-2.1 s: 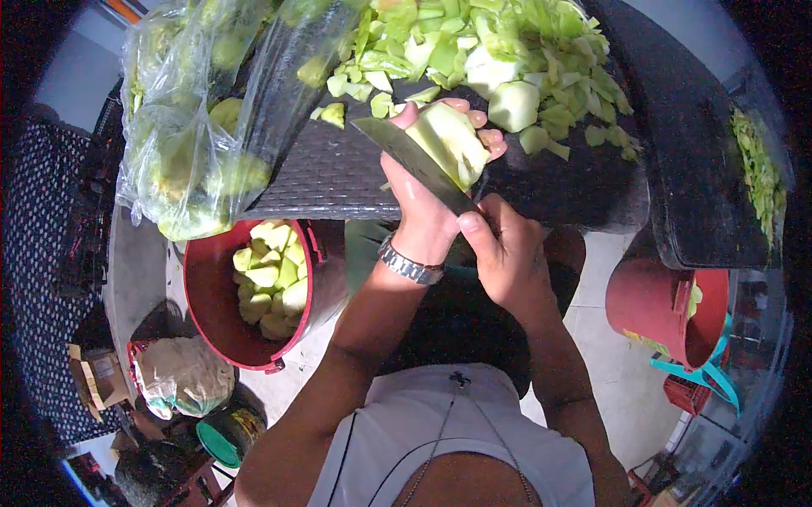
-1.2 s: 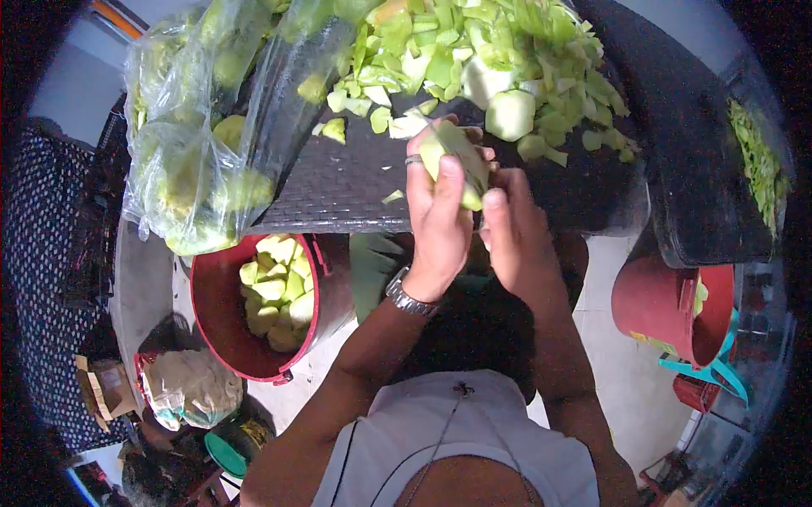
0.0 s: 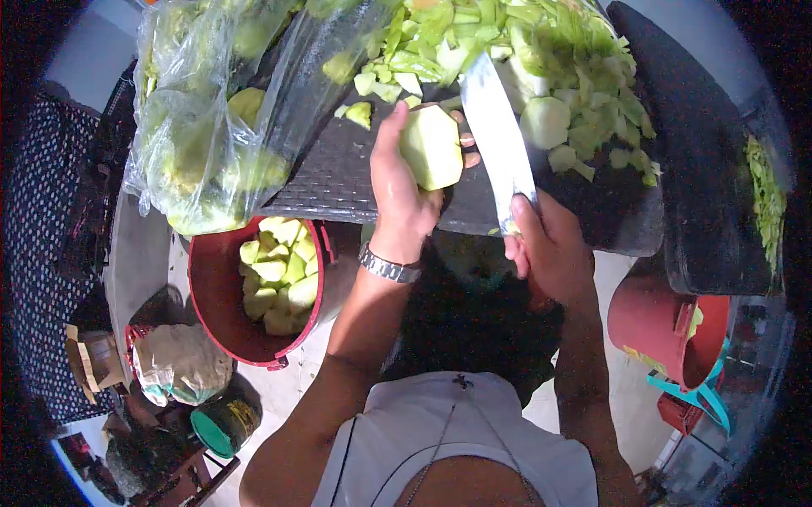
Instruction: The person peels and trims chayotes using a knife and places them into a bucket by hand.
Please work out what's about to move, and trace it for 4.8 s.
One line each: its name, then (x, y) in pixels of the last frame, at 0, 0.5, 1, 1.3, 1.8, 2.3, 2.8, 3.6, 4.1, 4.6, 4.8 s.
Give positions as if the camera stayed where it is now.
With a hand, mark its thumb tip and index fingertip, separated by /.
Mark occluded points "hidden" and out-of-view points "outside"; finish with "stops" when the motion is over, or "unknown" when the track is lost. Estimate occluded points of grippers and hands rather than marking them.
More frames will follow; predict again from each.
large kitchen knife with red handle: (502, 152) (621, 170) (653, 211) (618, 154) (468, 141) (549, 80) (549, 64) (529, 120) (555, 113) (563, 125) (543, 126)
peeled chayote half: (546, 122) (546, 122) (572, 118) (575, 132) (522, 113) (461, 125) (493, 171) (470, 161) (483, 172) (465, 161) (462, 157)
left hand: (409, 113)/(435, 106) (259, 254)/(250, 231) (577, 138)/(547, 108) (592, 154)/(584, 132) (531, 161)/(532, 125) (485, 105)/(485, 105) (468, 112)/(517, 137) (492, 142)/(455, 96) (487, 128)/(464, 92) (457, 111)/(449, 88) (427, 97)/(482, 111)
right hand: (515, 198)/(504, 216) (618, 201)/(606, 211) (638, 248)/(624, 248) (619, 212)/(634, 204) (511, 191)/(564, 151) (573, 100)/(583, 107) (581, 93)/(575, 112) (568, 142)/(596, 144) (593, 148)/(624, 140) (600, 164)/(617, 174) (572, 184)/(577, 192)

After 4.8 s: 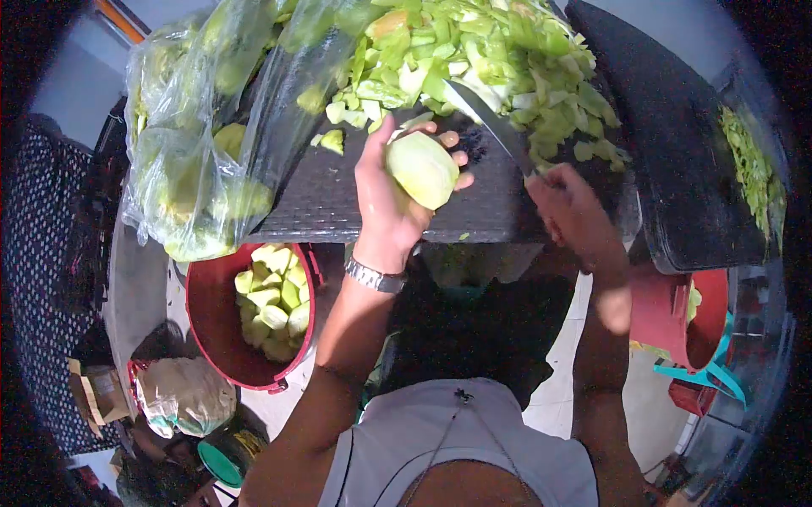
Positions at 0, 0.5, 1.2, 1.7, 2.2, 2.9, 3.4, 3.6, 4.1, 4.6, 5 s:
large kitchen knife with red handle: (499, 131) (507, 130) (417, 205) (415, 177) (460, 167) (473, 177) (462, 182) (448, 175) (514, 70) (528, 67) (607, 118)
peeled chayote half: (421, 169) (431, 177) (441, 182) (452, 192) (416, 179) (443, 200) (443, 192) (438, 181) (387, 183) hidden hidden
left hand: (385, 119)/(437, 125) (389, 124)/(448, 132) (398, 150)/(445, 153) (393, 171)/(453, 159) (363, 141)/(405, 132) (404, 148)/(463, 156) (401, 146)/(462, 160) (399, 136)/(451, 150) (356, 152)/(386, 150) (303, 243)/(306, 232) (536, 125)/(525, 98)
right hand: (531, 181)/(541, 188) (487, 208)/(489, 225) (450, 246)/(465, 231) (439, 242)/(463, 208) (482, 228)/(474, 238) (474, 244)/(475, 243) (476, 213)/(467, 254) (471, 201)/(464, 249) (495, 102)/(511, 127) (551, 106)/(571, 106) (625, 170)/(628, 171)

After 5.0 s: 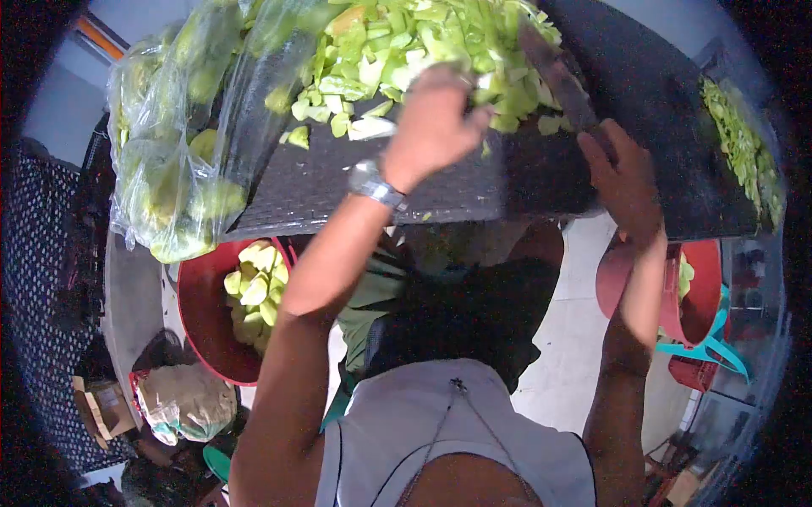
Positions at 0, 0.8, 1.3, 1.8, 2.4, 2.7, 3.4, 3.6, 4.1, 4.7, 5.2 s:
large kitchen knife with red handle: (562, 86) (350, 150) (429, 69) (547, 78) (532, 74) (504, 62) (414, 139) (403, 149) (471, 83) (474, 81) (461, 110)
whole green chayote: hidden hidden hidden hidden (345, 93) (408, 115) (420, 122) (427, 131) (399, 128) (380, 119) (401, 124)
left hand: (489, 101)/(477, 76) (206, 194)/(214, 194) (211, 148)/(216, 128) (212, 116)/(206, 99) (293, 97)/(354, 74) (347, 101)/(414, 91) (443, 176)/(415, 130) (443, 186)/(423, 139) (429, 152)/(393, 112) (330, 76)/(375, 68) (408, 149)/(406, 101)
right hand: (584, 136)/(590, 138) (390, 152)/(413, 144) (472, 112)/(488, 97) (556, 144)/(563, 153) (529, 146)/(532, 138) (514, 128)/(522, 129) (477, 188)/(508, 152) (466, 192)/(498, 153) (527, 136)/(529, 121) (526, 150)/(519, 129) (498, 166)/(515, 172)

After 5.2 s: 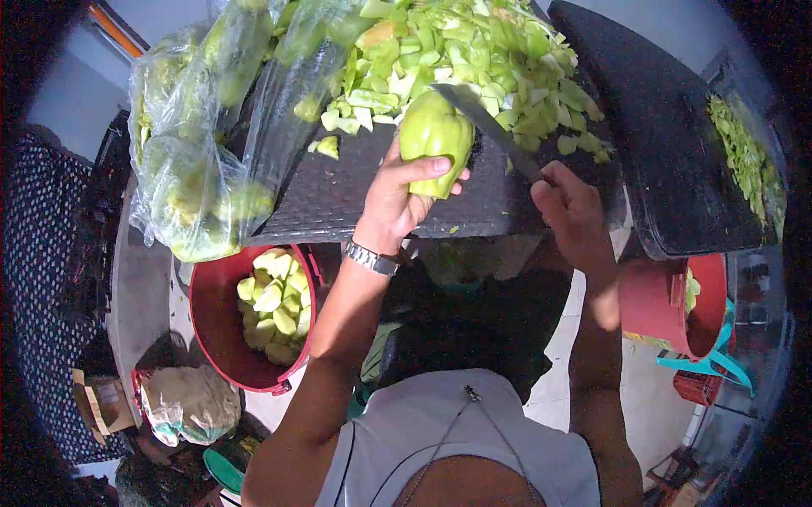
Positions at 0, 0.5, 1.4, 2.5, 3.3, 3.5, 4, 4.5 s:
large kitchen knife with red handle: (492, 129) (476, 135) (478, 158) (490, 86) (436, 172) (427, 217) (491, 111) (424, 184)
whole green chayote: (435, 139) (450, 159) (452, 166) (447, 147) (445, 184) (444, 164) (449, 169) (455, 161)
left hand: (444, 164)/(439, 117) (451, 159)/(446, 123) (480, 189)/(452, 135) (459, 157)/(451, 129) (395, 156)/(463, 169) (427, 181)/(455, 158) (411, 125)/(453, 130) (412, 133)/(457, 134)
right hand: (527, 184)/(540, 189) (516, 195)/(538, 190) (516, 185)/(540, 168) (549, 139)/(521, 103) (496, 199)/(522, 181) (492, 228)/(521, 187) (529, 149)/(520, 130) (478, 216)/(515, 191)

